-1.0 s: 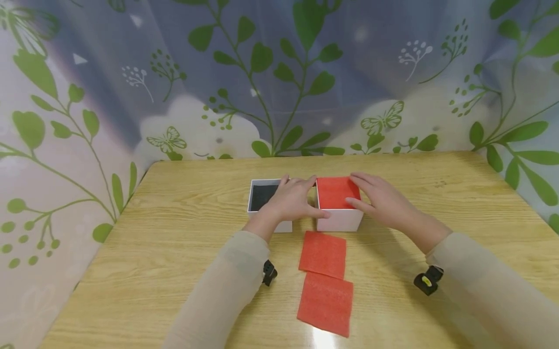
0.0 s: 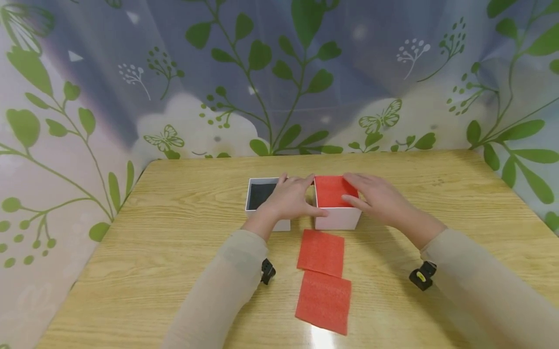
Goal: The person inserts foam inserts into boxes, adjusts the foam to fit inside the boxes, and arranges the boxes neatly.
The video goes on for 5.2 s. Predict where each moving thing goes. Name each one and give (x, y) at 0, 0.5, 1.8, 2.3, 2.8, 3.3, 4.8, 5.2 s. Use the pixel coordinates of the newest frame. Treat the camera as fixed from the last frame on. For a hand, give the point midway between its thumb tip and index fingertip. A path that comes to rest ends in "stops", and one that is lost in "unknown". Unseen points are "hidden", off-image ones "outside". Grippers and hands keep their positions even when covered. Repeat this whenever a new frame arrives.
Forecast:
red foam sheet: (335, 191) (333, 192) (331, 192) (336, 192) (335, 192) (331, 192) (324, 196) (325, 191)
right hand: (340, 187) (332, 190) (324, 189) (340, 187) (340, 189) (324, 189) (317, 193) (318, 198)

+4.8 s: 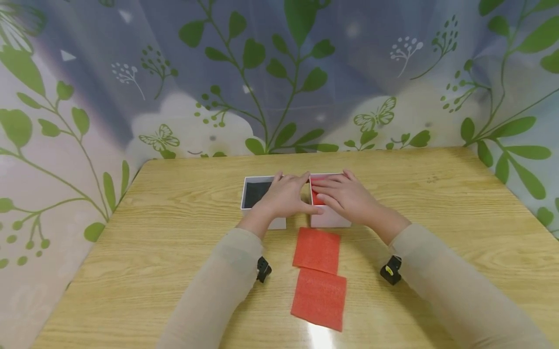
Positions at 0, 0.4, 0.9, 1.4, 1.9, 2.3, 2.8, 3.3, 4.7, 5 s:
red foam sheet: (320, 194) (321, 189) (329, 187) (329, 187) (329, 187) (328, 188) stops
right hand: (313, 192) (314, 196) (316, 204) (316, 209) (316, 211) (320, 211) (329, 210) (339, 209) (339, 203) (335, 200)

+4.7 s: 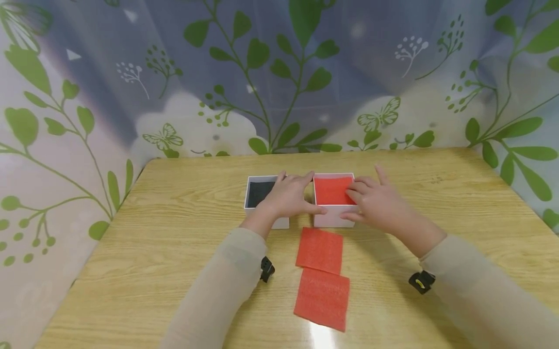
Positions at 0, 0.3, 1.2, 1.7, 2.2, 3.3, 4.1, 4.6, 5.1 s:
right hand: (343, 203) (338, 200) (336, 200) (348, 209) (348, 209) (334, 209) (320, 208) (319, 206) (316, 198)

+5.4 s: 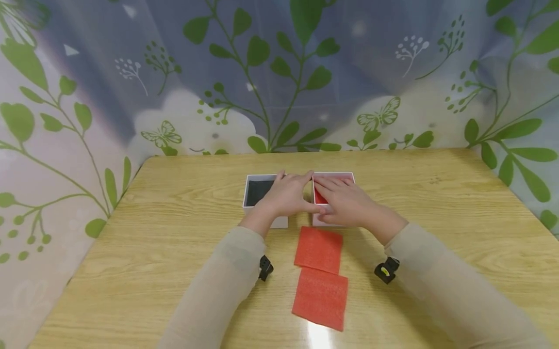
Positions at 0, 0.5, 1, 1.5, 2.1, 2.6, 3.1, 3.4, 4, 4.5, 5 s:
right hand: (313, 199) (313, 200) (315, 202) (317, 208) (323, 210) (332, 210) (336, 209) (336, 210) (330, 229) (317, 250) (322, 253)

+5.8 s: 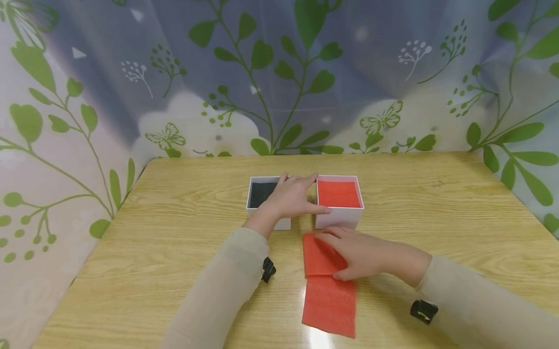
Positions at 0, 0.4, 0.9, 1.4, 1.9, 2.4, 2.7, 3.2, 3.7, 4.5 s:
red foam sheet: (326, 255) (332, 252) (348, 234) (353, 214) (351, 205) (348, 199) (345, 197) (343, 195) (341, 192) (339, 192)
right hand: (322, 249) (327, 246) (345, 231) (351, 214) (348, 205) (344, 198) (342, 195) (341, 192) (338, 189) (336, 191)

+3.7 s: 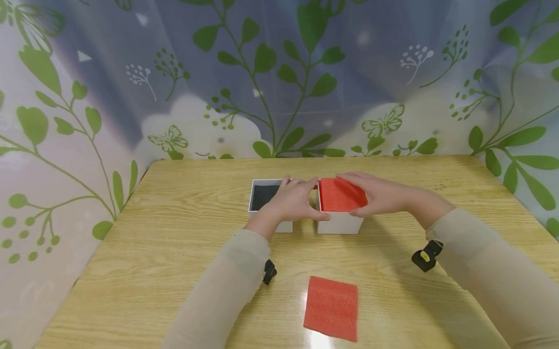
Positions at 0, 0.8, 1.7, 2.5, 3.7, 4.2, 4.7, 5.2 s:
right hand: (340, 192) (338, 194) (340, 194) (339, 189) (352, 193) (352, 194) unknown

